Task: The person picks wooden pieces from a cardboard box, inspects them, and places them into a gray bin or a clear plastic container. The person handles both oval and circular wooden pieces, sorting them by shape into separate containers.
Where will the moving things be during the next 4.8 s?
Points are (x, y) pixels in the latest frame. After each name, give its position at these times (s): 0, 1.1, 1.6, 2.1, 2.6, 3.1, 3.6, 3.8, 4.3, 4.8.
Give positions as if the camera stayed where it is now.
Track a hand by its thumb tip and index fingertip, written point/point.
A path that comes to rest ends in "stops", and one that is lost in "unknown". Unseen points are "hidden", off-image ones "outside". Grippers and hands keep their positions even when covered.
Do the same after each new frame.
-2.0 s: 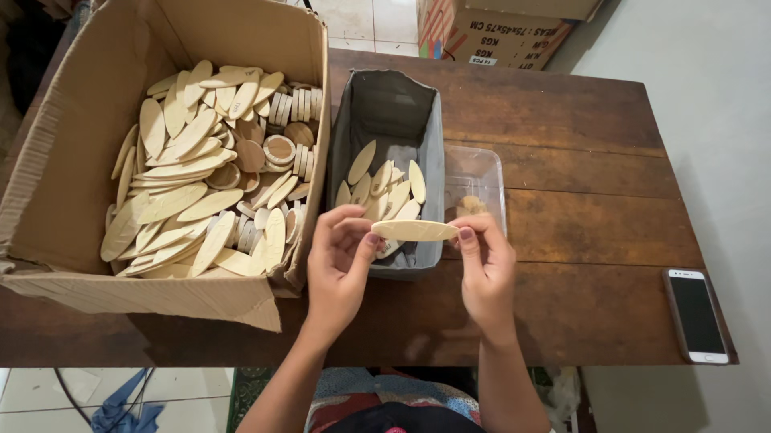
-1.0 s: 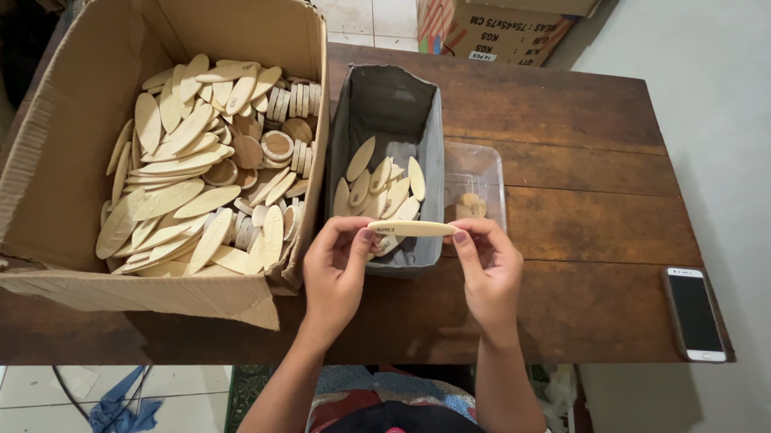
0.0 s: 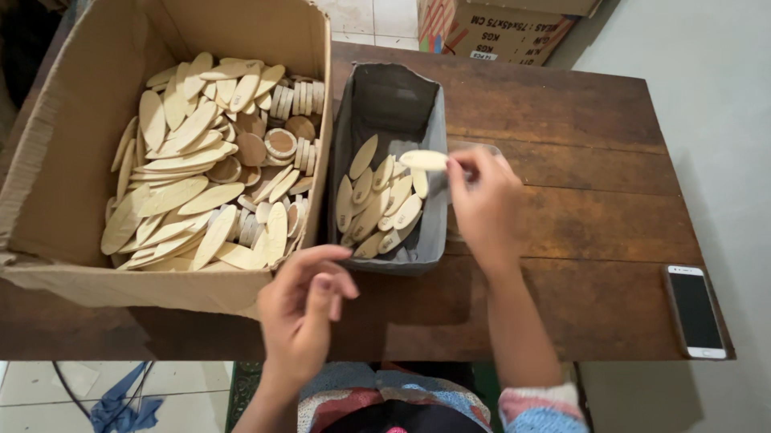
oval wooden piece: (424, 160) (394, 163) stops
oval wooden piece: (190, 127) hidden (297, 89) (392, 233) (410, 221) (412, 224) (412, 225) (410, 225) (413, 228) (417, 223)
left hand: (325, 275)/(348, 256) (210, 132)/(192, 122) (292, 131)/(276, 102) (417, 261)/(403, 211) (391, 233)/(370, 202) (388, 239)/(371, 211) (369, 223)/(370, 220) (366, 224)/(367, 220) (368, 226)/(373, 221) (371, 218)/(374, 215)
right hand: (452, 165)/(448, 169) (413, 227)/(411, 233) (428, 238)/(424, 243) (432, 248)/(426, 226) (441, 231)/(445, 217) (446, 229)/(447, 218) (451, 223)/(444, 222) (450, 224)/(443, 221) (461, 225)/(451, 217) (452, 230)/(452, 217)

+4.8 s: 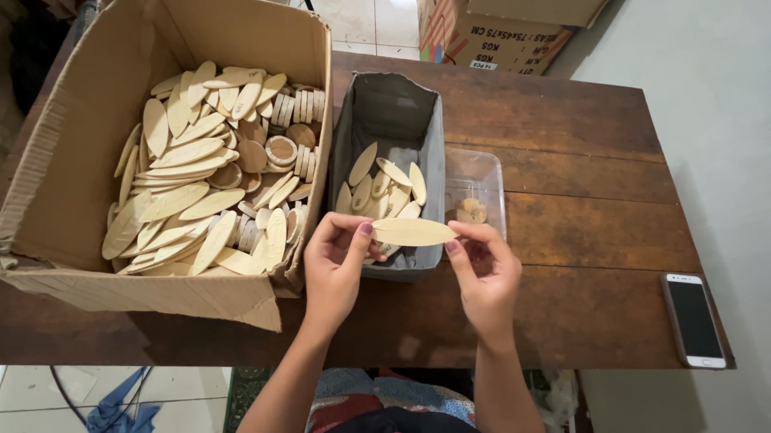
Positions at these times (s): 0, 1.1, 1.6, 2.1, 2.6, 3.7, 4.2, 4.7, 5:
oval wooden piece: (413, 232) (414, 232) (413, 234) (418, 197) (395, 166) stops
oval wooden piece: (187, 153) (187, 153) (187, 153) (187, 153) (187, 153) hidden (217, 135) (390, 249) (407, 243)
left hand: (368, 226)/(371, 224) (369, 231)/(375, 231) (370, 231)/(376, 236) (326, 310)/(354, 320) (291, 336)/(329, 345) (206, 161)/(201, 136) (226, 161)/(220, 127) (388, 268)/(377, 236) (395, 261)/(384, 228)
right hand: (448, 239)/(449, 226) (462, 230)/(454, 233) (462, 228)/(451, 236) (452, 200)/(446, 197) (395, 147)/(411, 155) (459, 261)/(453, 260) (429, 265)/(422, 264) (449, 256)/(439, 250) (445, 251)/(451, 225)

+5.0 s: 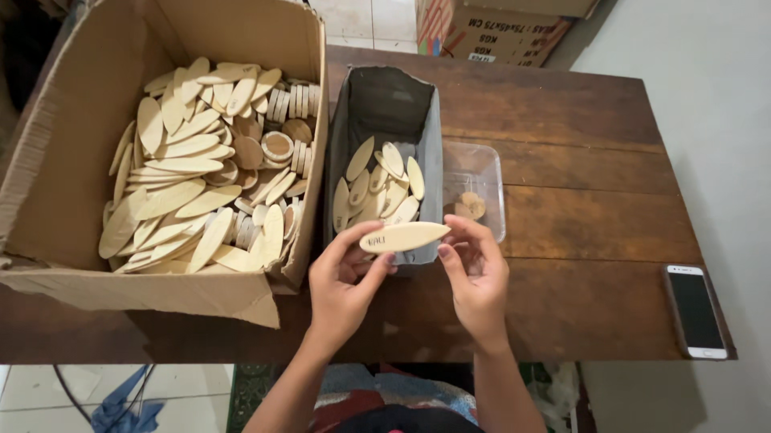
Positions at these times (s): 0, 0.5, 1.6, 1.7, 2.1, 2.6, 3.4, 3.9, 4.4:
oval wooden piece: (404, 237) (397, 235) (405, 230) (405, 229) (404, 228) (406, 231) (419, 197) (379, 152) (376, 148)
oval wooden piece: (189, 165) (189, 165) (189, 165) (189, 165) (189, 165) (189, 165) (189, 165) (189, 165) (215, 170)
left hand: (392, 256)/(380, 223) (378, 250)/(367, 210) (371, 240)/(366, 219) (370, 241)/(365, 219) (371, 239)/(361, 218) (361, 233)/(366, 232) (348, 279)/(354, 267) (314, 303)/(327, 300) (246, 167)/(260, 175)
right hand: (442, 245)/(448, 219) (433, 240)/(436, 229) (452, 229)/(446, 225) (452, 229)/(446, 223) (448, 235)/(446, 225) (448, 230)/(444, 230) (456, 199)/(456, 208) (396, 136)/(412, 138) (390, 218)/(394, 193)

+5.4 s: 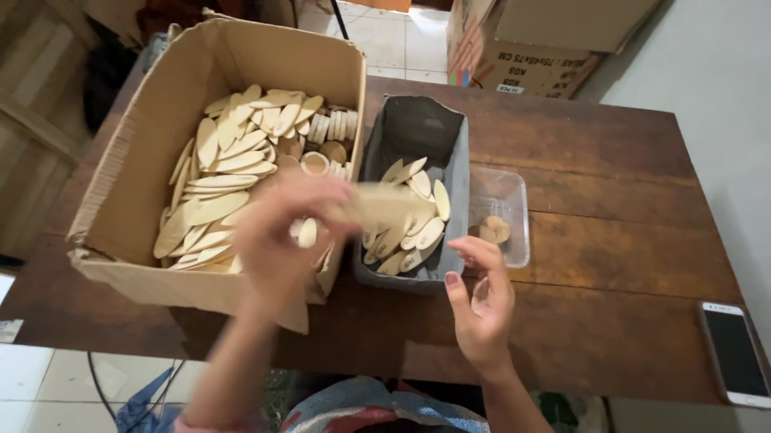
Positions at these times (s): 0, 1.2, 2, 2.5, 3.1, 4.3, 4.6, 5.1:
oval wooden piece: (383, 204) (431, 244) (432, 250) (434, 250) (431, 251) (402, 175) stops
oval wooden piece: (223, 180) (223, 180) (223, 180) (223, 180) (223, 180) (223, 180) (222, 170) (220, 149)
left hand: (360, 223)/(344, 223) (397, 251)/(392, 230) (392, 249)/(400, 239) (392, 249)/(395, 235) (390, 249)/(397, 241) (264, 232)/(284, 207) (245, 158)/(247, 174) (235, 169)/(243, 177)
right hand: (451, 270)/(453, 246) (459, 253)/(464, 232) (472, 248)/(464, 244) (479, 248)/(468, 238) (476, 248)/(466, 246) (427, 168)/(439, 150) (442, 210)/(447, 188) (437, 230)/(437, 218)

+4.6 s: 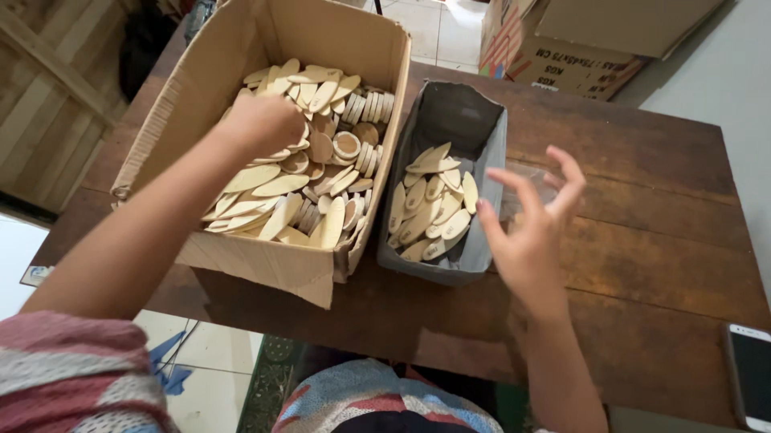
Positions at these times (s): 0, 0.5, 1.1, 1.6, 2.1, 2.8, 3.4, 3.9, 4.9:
oval wooden piece: (262, 139) (263, 119) (265, 89) (460, 243) (457, 222) (468, 226) (467, 225) (463, 228) (433, 163)
left hand: (281, 132)/(281, 148) (267, 143)/(274, 152) (275, 68)/(278, 63) (438, 236)/(443, 235) (442, 233)/(434, 200) (428, 223)/(438, 213) (426, 224)/(433, 209) (422, 219)/(428, 214) (396, 271)/(395, 261)
right hand: (478, 201)/(486, 180) (472, 221)/(473, 208) (461, 243)/(462, 228) (503, 248)/(493, 238) (489, 236)/(499, 228) (505, 233)/(513, 227) (511, 231)/(515, 226) (506, 236)/(508, 230) (468, 136)/(462, 139)

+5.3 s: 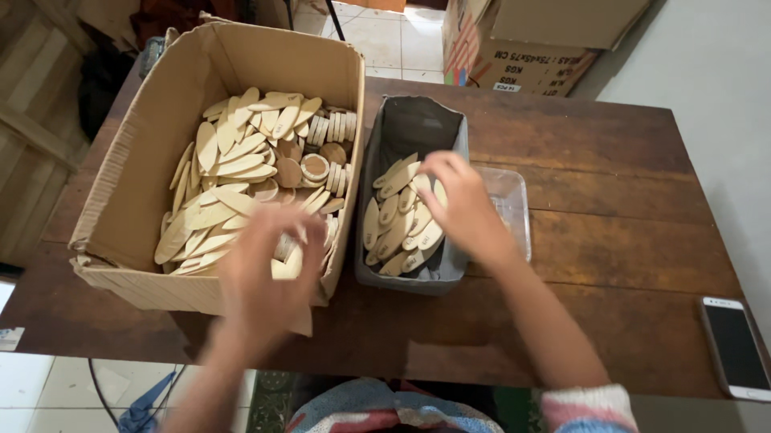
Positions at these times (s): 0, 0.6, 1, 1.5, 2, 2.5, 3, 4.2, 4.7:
round brown wooden disc: (287, 172) (287, 172) (300, 159) (322, 137) (449, 263) (441, 242) (441, 252) (444, 226) (448, 235)
left hand: (314, 230)/(322, 229) (283, 201)/(286, 158) (290, 197)/(297, 163) (328, 138)/(319, 129) (434, 265)/(432, 238) (426, 253)/(423, 222) (426, 253)/(434, 222) (446, 252)/(423, 216) (434, 245)/(430, 239)
right hand: (419, 186)/(417, 176) (465, 283)/(462, 269) (455, 285)/(450, 272) (461, 283)/(457, 271) (476, 271)/(471, 247) (460, 246)/(459, 225) (461, 244)/(455, 231) (454, 246)/(466, 225) (463, 248)/(469, 226)

